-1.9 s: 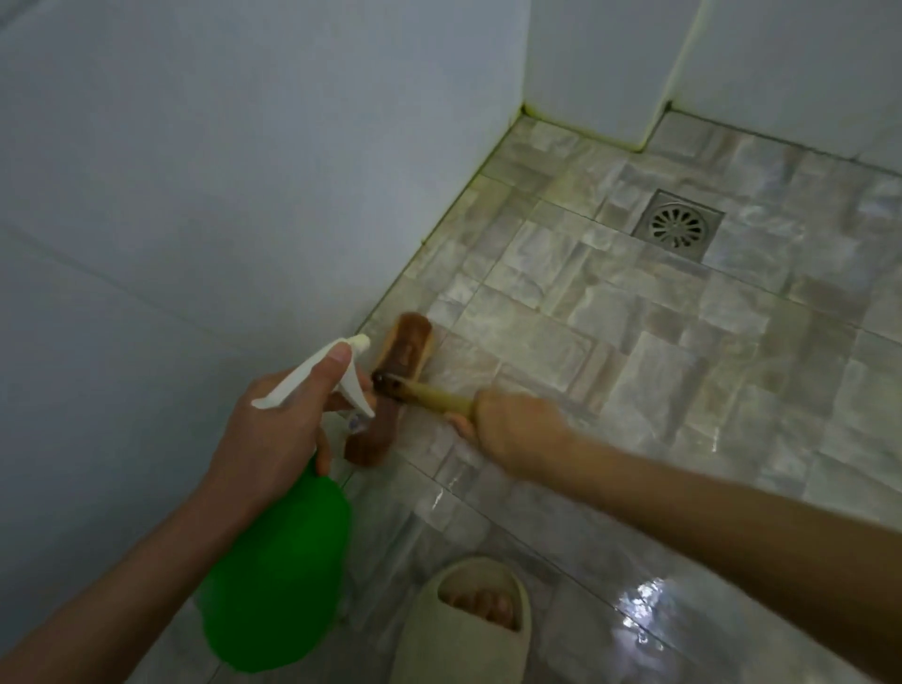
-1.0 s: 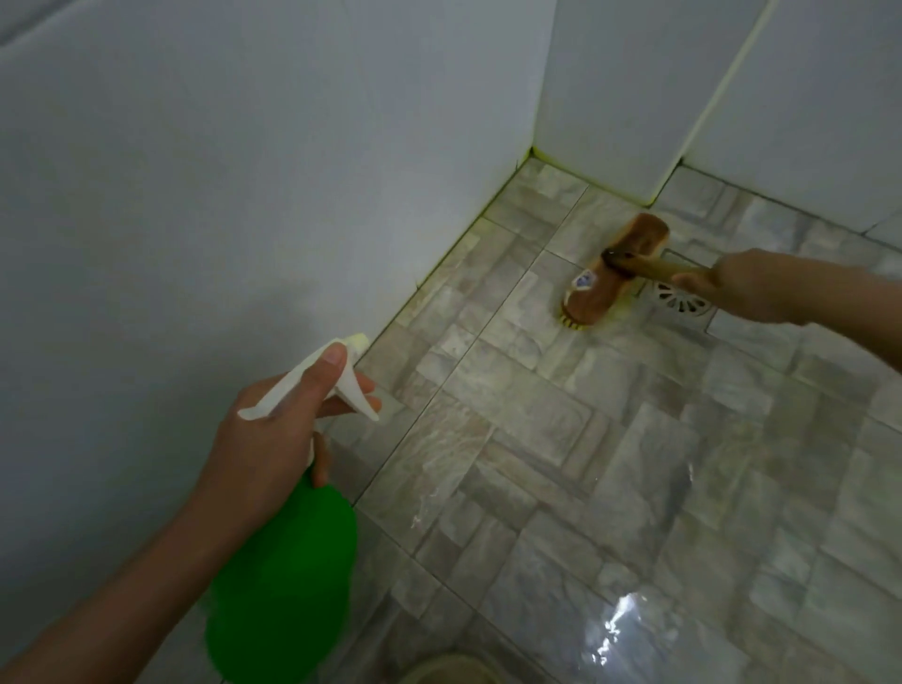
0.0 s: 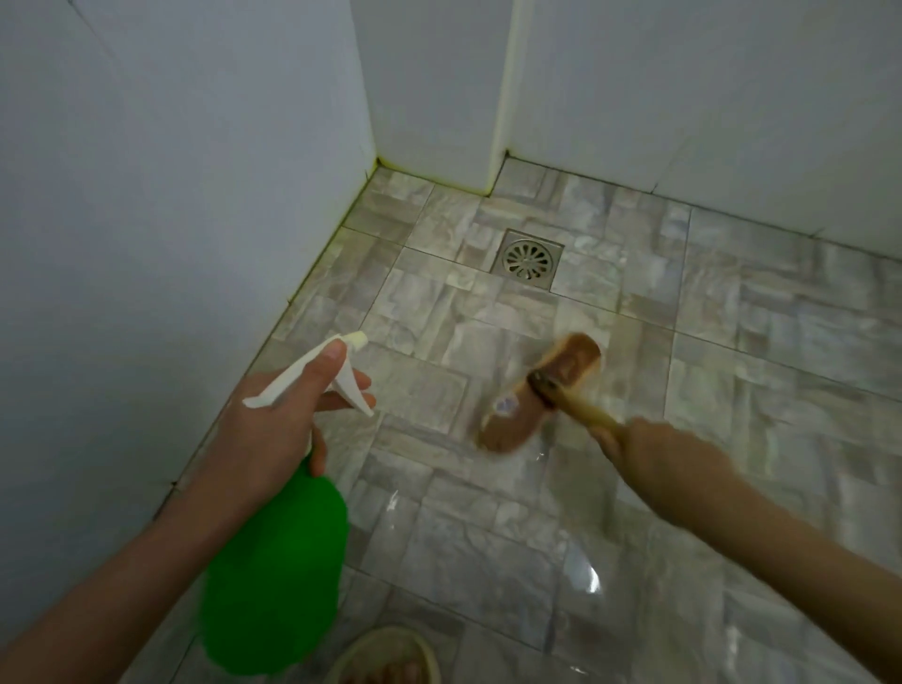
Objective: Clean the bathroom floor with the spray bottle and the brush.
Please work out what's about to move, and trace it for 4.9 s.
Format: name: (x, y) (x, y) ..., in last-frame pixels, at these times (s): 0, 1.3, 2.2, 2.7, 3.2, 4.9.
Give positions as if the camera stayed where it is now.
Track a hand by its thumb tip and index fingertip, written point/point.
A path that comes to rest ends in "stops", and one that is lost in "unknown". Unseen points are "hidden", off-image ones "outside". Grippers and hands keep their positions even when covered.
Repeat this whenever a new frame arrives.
green spray bottle: (287, 525) (350, 557) (408, 641) (537, 628) (606, 650) (402, 469)
wooden scrub brush with yellow bristles: (548, 388) (564, 290) (751, 658) outside outside (569, 274)
left hand: (342, 329)/(377, 368) (419, 381)/(447, 400) (506, 460)/(522, 482) (678, 478)/(662, 506) (753, 497)/(726, 517) (465, 321)/(469, 355)
right hand: (595, 430)/(634, 463) (581, 324)/(595, 359) outside outside outside (592, 320)/(613, 358)

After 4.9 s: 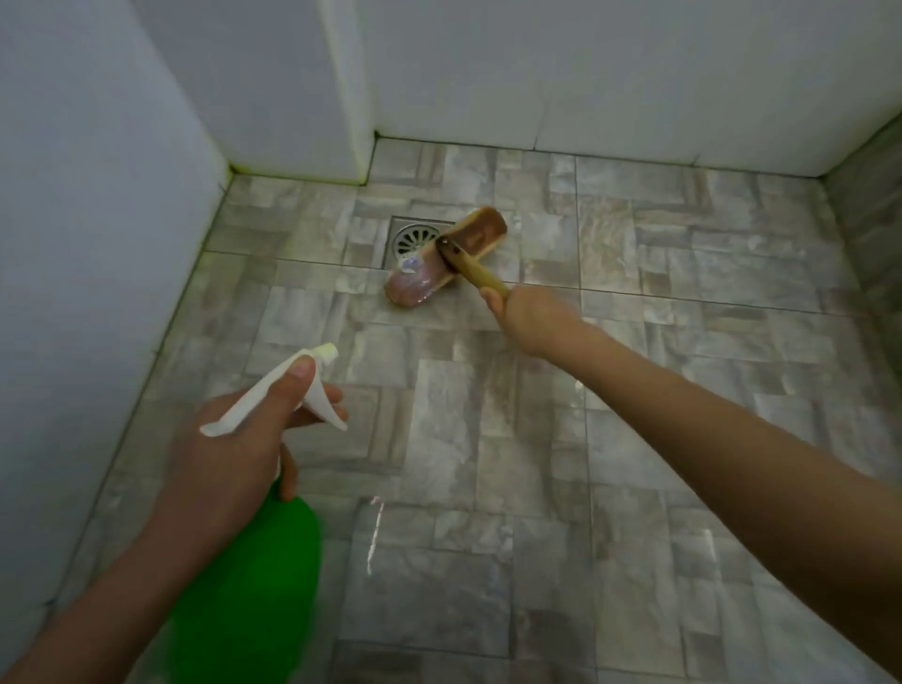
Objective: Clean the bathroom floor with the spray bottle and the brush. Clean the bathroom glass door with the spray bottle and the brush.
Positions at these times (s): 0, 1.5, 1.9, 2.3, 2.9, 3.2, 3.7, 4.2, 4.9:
green spray bottle: (261, 547) (121, 678) outside (147, 656) hidden hidden hidden hidden hidden
wooden scrub brush with yellow bristles: (454, 255) (535, 450) (375, 325) (434, 317) outside hidden hidden hidden hidden
left hand: (296, 354)/(338, 380) (146, 431)/(228, 446) (92, 507)/(180, 501) (195, 401)/(253, 421) unknown
right hand: (487, 299)/(518, 333) (589, 508)/(638, 540) (415, 360)/(447, 389) (469, 362)/(499, 394) (684, 9)/(737, 118) unknown

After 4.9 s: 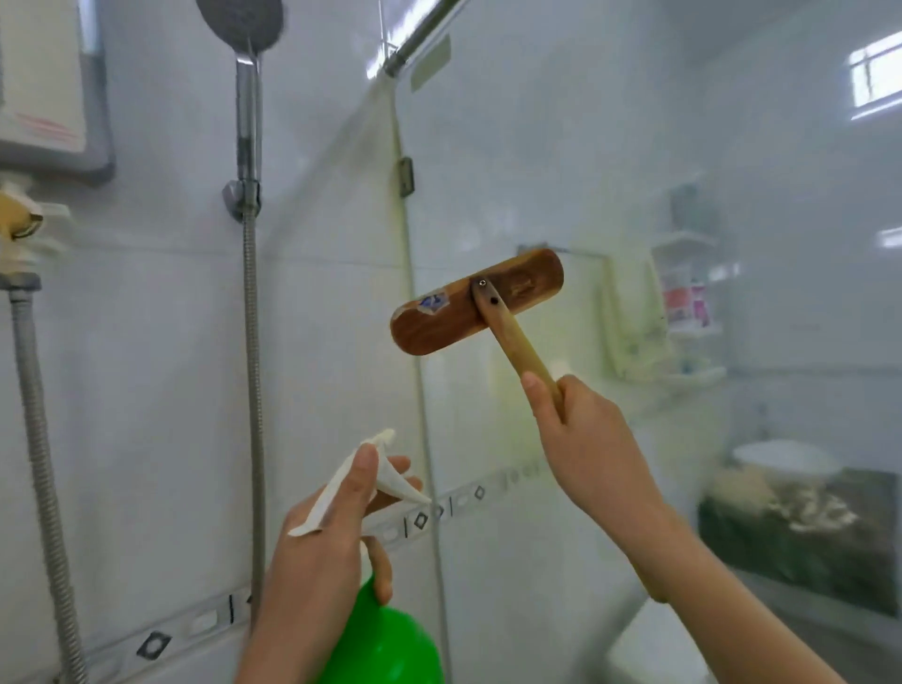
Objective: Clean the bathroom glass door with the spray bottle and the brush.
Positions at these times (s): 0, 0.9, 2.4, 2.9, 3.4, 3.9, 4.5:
green spray bottle: (371, 621) (440, 494) (427, 516) (414, 529) (376, 539) (347, 550) (318, 580)
wooden scrub brush with yellow bristles: (490, 303) (600, 204) (566, 237) (537, 258) (489, 347) (452, 300) (480, 399)
left hand: (357, 445)/(411, 450) (417, 357)/(461, 394) (422, 387)/(461, 426) (411, 401)/(437, 433) (374, 426)/(415, 445) (350, 425)/(389, 448) (327, 441)/(364, 460)
right hand: (526, 371)/(547, 421) (629, 284)/(665, 324) (591, 306)/(627, 341) (540, 306)/(543, 343) (483, 392)/(494, 430) (458, 331)/(465, 369) (482, 446)/(484, 486)

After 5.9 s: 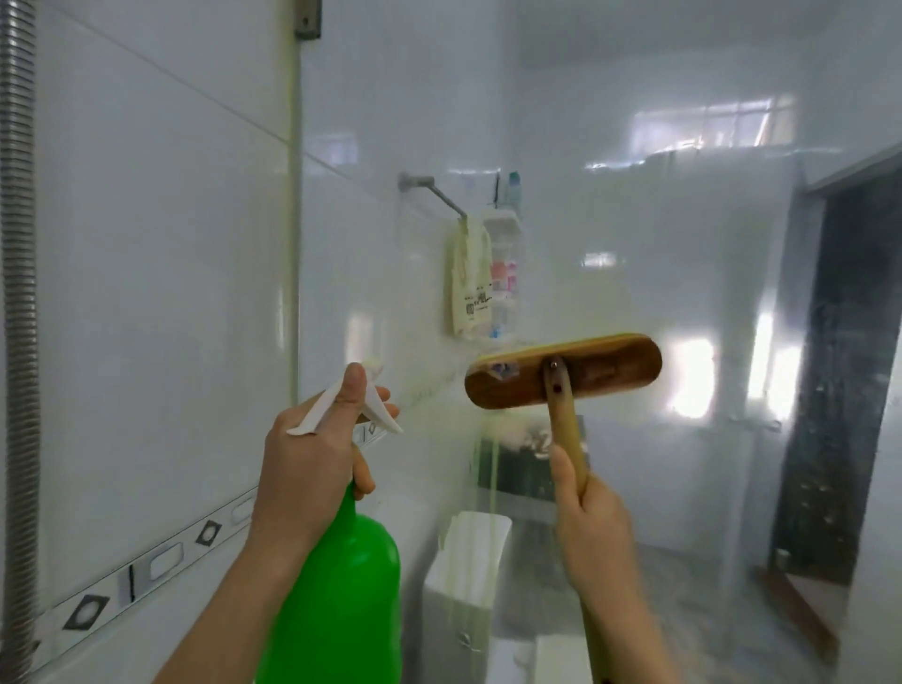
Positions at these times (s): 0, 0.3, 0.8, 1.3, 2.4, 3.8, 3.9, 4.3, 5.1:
green spray bottle: (342, 550) (396, 543) (467, 542) (487, 523) (415, 432) (225, 606) (229, 630) (190, 659) outside
wooden scrub brush with yellow bristles: (558, 384) (642, 262) (734, 347) (819, 382) (670, 75) (450, 395) (426, 308) (397, 451) (402, 491)
left hand: (350, 361)/(394, 392) (402, 361)/(446, 397) (476, 354)/(520, 387) (503, 335)/(544, 379) (408, 250)/(462, 300) (228, 430)/(294, 458) (233, 442)/(294, 462) (180, 461)/(254, 484) (198, 504)/(271, 515)
right hand: (553, 445)/(536, 483) (633, 333)/(624, 390) (718, 418)/(699, 473) (792, 442)/(768, 501) (653, 128)/(651, 195) (447, 448)/(459, 488) (421, 363)/(435, 405) (393, 502)/(411, 540) (411, 547)/(432, 585)

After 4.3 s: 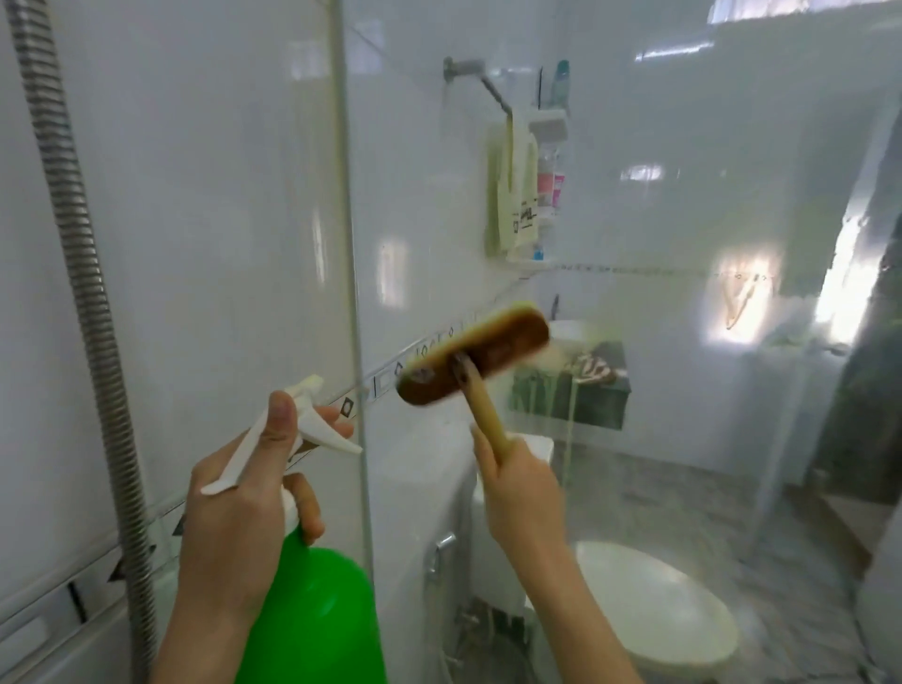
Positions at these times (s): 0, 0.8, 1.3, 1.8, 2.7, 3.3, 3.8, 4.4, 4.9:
green spray bottle: (307, 578) (324, 624) (404, 628) (484, 613) (617, 607) (634, 594) (650, 574) (729, 581) (718, 580)
wooden scrub brush with yellow bristles: (468, 374) (475, 414) (581, 425) (689, 413) (861, 356) outside outside outside outside
left hand: (267, 380)/(341, 405) (290, 426)/(362, 438) (377, 439)/(431, 451) (460, 421)/(504, 442) (606, 428)/(639, 468) (623, 409)/(653, 423) (627, 384)/(674, 422) (704, 388)/(765, 433) (685, 404)/(751, 425)
right hand: (470, 425)/(485, 461) (490, 469)/(511, 504) (588, 489)/(584, 523) (685, 481)/(675, 523) (832, 431)/(815, 501) outside/(890, 398) outside outside outside

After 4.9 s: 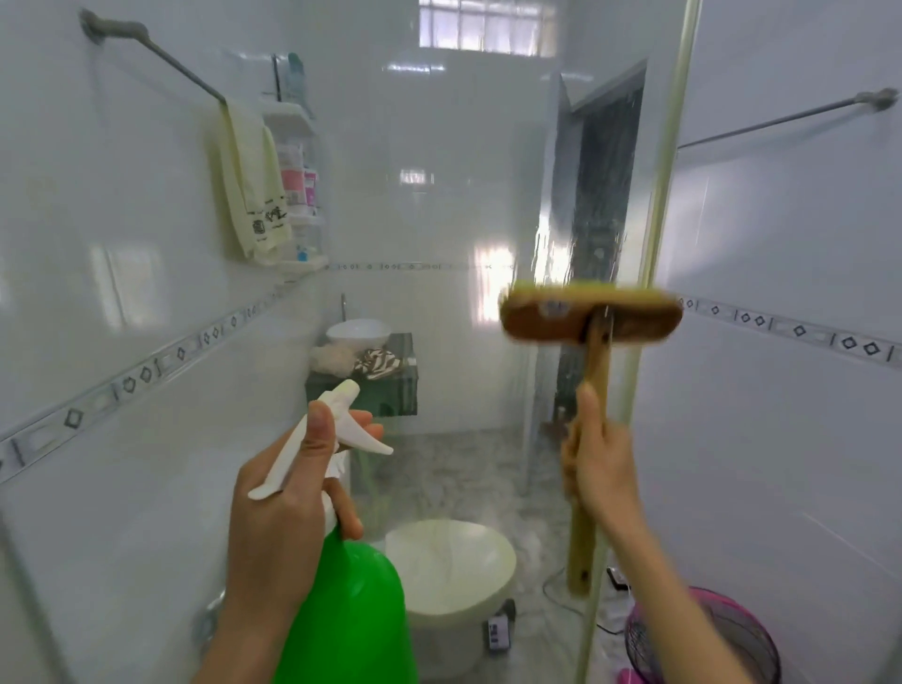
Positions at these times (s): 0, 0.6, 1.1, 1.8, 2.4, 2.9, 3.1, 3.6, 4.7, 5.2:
green spray bottle: (341, 568) (231, 616) outside outside outside outside outside outside outside outside
wooden scrub brush with yellow bristles: (599, 329) (468, 447) (387, 450) (256, 359) (230, 521) (277, 503) (370, 509) (507, 429) (536, 341) (581, 412)
left hand: (307, 402)/(373, 408) (185, 428)/(268, 444) (57, 491)/(169, 498) outside outside outside/(52, 658) (55, 683)/(149, 652) (268, 613)/(314, 644) (332, 570)/(369, 577) (367, 568)/(401, 571)
right hand: (579, 386)/(573, 445) (459, 502)/(465, 561) (378, 516)/(382, 559) (244, 437)/(254, 470) (228, 593)/(254, 611) (286, 574)/(304, 596) (363, 576)/(366, 618) (491, 486)/(497, 547) (515, 405)/(514, 459) (566, 469)/(570, 522)

